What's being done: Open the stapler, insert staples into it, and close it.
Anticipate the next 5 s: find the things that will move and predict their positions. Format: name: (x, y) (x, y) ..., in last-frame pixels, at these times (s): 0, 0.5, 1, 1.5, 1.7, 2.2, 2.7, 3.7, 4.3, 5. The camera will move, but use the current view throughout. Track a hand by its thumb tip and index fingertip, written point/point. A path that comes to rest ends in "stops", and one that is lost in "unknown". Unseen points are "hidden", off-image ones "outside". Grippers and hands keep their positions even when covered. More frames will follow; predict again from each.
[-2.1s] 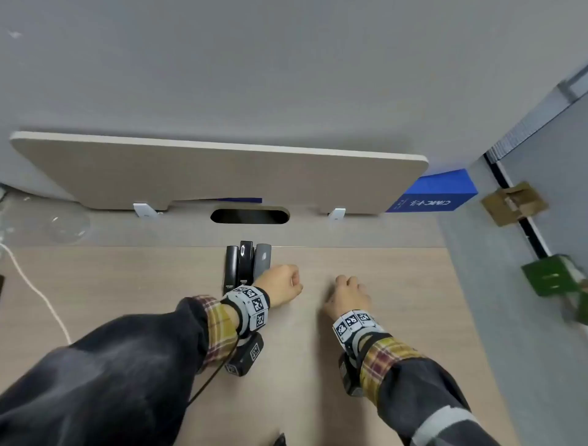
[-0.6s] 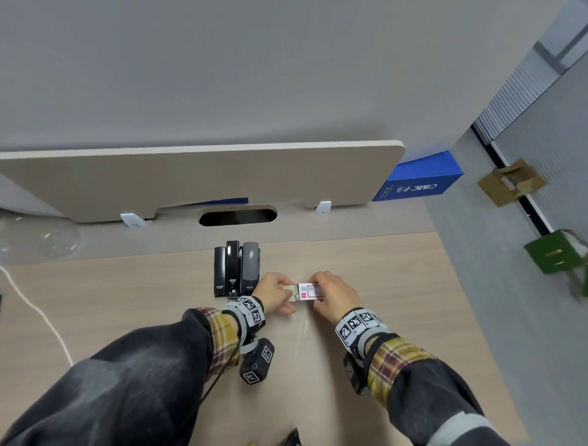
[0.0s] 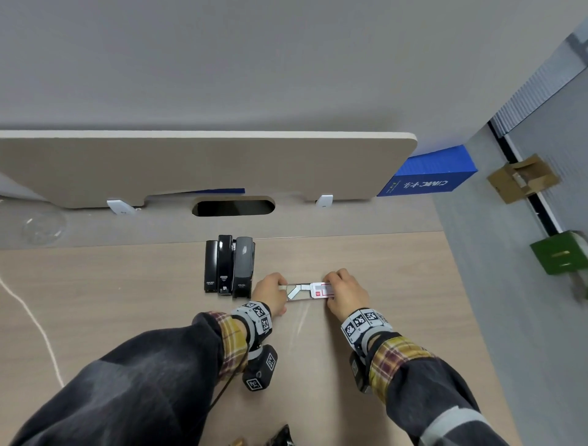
gray stapler: (243, 266) (243, 266) (238, 267) (237, 272) (226, 295) (231, 328) (211, 338) (183, 330) (178, 327) (178, 327)
large black stapler: (225, 265) (225, 265) (225, 255) (225, 252) (226, 250) (223, 256) stops
left hand: (279, 293)/(287, 288) (279, 279)/(280, 279) (230, 265)/(209, 234) (226, 260)/(222, 238) (220, 258)/(219, 237) (224, 331)/(232, 317) (191, 336)/(194, 318) (146, 339)/(140, 322) (246, 300)/(251, 302) (295, 293)/(289, 286)
right hand: (334, 296)/(327, 284) (328, 286)/(326, 270) (247, 279)/(252, 247) (233, 263)/(248, 244) (225, 281)/(247, 270) (251, 324)/(244, 316) (243, 344)/(249, 341) (242, 337)/(246, 335) (274, 330)/(277, 327) (307, 296)/(306, 288)

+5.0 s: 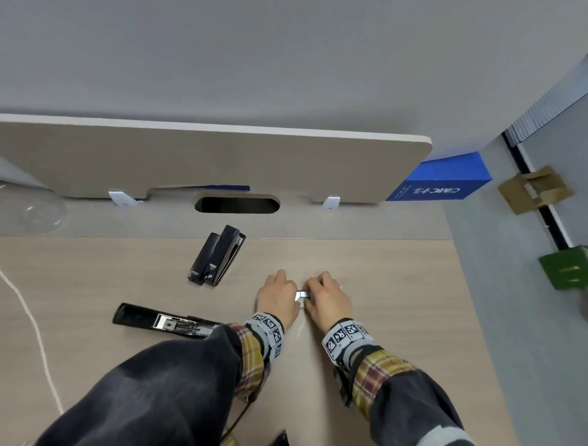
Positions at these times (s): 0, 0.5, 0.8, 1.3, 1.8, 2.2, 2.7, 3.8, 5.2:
white and red staple box: (303, 297) (301, 300) (297, 292) (323, 294) stops
silver staple strip: hidden hidden (290, 289) (258, 306) (237, 339) (231, 347) (226, 344) hidden (219, 339)
left hand: (297, 297)/(290, 289) (293, 296)/(288, 299) (288, 288)/(288, 291) (250, 298)/(254, 305) (233, 340)/(235, 334) (226, 357)/(228, 346) (221, 352)/(223, 340) (208, 353)/(208, 347) (209, 355)/(211, 348)
right hand: (308, 301)/(308, 292) (310, 300)/(307, 291) (299, 293)/(296, 279) (259, 312)/(262, 307) (237, 341)/(239, 336) (235, 354)/(234, 348) (231, 350)/(228, 344) (249, 340)/(249, 331) (232, 352)/(220, 340)

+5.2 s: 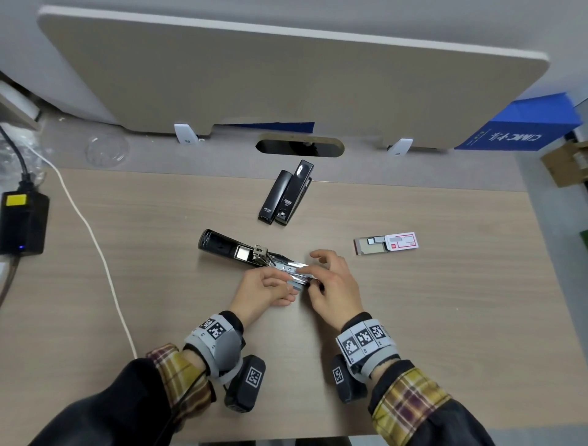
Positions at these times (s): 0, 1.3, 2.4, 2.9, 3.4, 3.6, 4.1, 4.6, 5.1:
gray stapler: (260, 257) (260, 257) (260, 257) (260, 257) (260, 259) (256, 257) (245, 256) (307, 273) (317, 273)
left hand: (290, 288)/(290, 282) (299, 271)/(300, 275) (287, 277)/(290, 283) (286, 277)/(290, 284) (250, 281)/(251, 283) (237, 269)/(229, 254) (244, 254)/(231, 230) (293, 277)/(298, 262) (305, 278)/(312, 256)
right hand: (314, 286)/(299, 274) (306, 280)/(305, 271) (299, 274)/(301, 270) (304, 277)/(295, 275) (312, 266)/(300, 261) (290, 258)/(277, 230) (264, 260)/(265, 258) (330, 281)/(318, 269) (326, 276)/(325, 261)

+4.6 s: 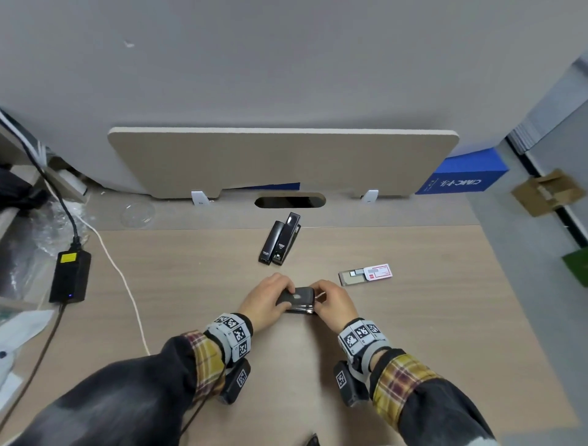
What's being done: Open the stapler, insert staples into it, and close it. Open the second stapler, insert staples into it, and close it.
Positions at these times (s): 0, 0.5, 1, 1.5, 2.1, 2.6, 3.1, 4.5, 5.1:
gray stapler: (298, 300) (305, 301) (304, 307) (305, 283) (308, 262) (314, 239) stops
large black stapler: (287, 238) (287, 238) (287, 238) (287, 238) (287, 238) (288, 238) (283, 239) (301, 305) (305, 306)
left hand: (288, 304)/(291, 292) (298, 307)/(303, 288) (287, 301)/(301, 294) (291, 286)/(291, 272) (279, 259)/(280, 259) (272, 245)/(269, 237) (272, 251)/(264, 241) (275, 305)/(279, 303) (279, 305)/(275, 301)
right hand: (317, 307)/(307, 297) (314, 303)/(313, 291) (312, 295)/(313, 282) (318, 289)/(314, 275) (299, 272)/(317, 266) (304, 242)/(323, 243) (278, 231)/(290, 207) (327, 287)/(327, 304) (353, 280)/(345, 288)

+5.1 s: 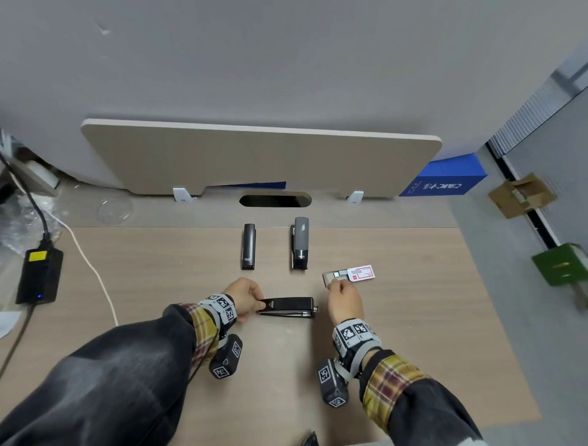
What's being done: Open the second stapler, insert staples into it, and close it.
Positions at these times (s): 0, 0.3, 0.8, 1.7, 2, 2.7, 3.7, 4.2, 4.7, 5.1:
large black stapler: (288, 307) (292, 307) (304, 303) (307, 297) (306, 292) stops
white and red staple box: (349, 275) (349, 275) (349, 275) (339, 282) (334, 283) (332, 283) (335, 284) (335, 284) (329, 283) (332, 278)
silver staple strip: hidden hidden hidden hidden hidden hidden (355, 278) (342, 274) (333, 277) (337, 274)
left hand: (263, 306)/(259, 302) (266, 306)/(277, 297) (284, 309)/(290, 299) (284, 301)/(293, 291) (286, 297)/(292, 287) stops
right hand: (337, 282)/(329, 290) (319, 319)/(311, 304) (335, 309)/(336, 307) (346, 281)/(343, 278) (346, 283)/(343, 278) (341, 283)/(341, 279) (355, 274)/(347, 274) (343, 276)/(341, 278) (334, 284)/(333, 280) (337, 279)/(339, 276)

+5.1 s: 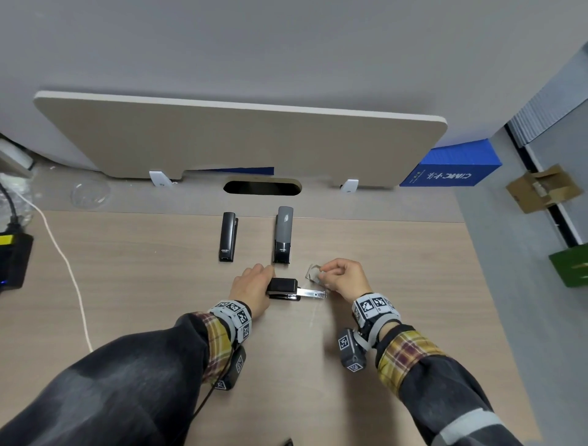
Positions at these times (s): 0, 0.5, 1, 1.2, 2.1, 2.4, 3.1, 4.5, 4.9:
silver staple strip: (320, 270) (316, 269) (322, 268) (320, 263) (315, 262) (316, 260) (315, 263) (312, 292) (309, 293)
left hand: (261, 293)/(270, 282) (316, 272)/(310, 262) (319, 273)/(319, 271) (318, 266)/(317, 265) (312, 259)/(314, 258) (304, 255)/(305, 255) (315, 258)/(307, 265) (302, 259)/(298, 270) (301, 261)/(298, 270)
right hand: (319, 276)/(322, 273) (320, 272)/(320, 270) (321, 274)/(323, 264) (317, 269)/(322, 258) (319, 265)/(313, 261) (326, 260)/(320, 261) (319, 268)/(316, 259) (317, 296)/(319, 293) (319, 301)/(317, 293)

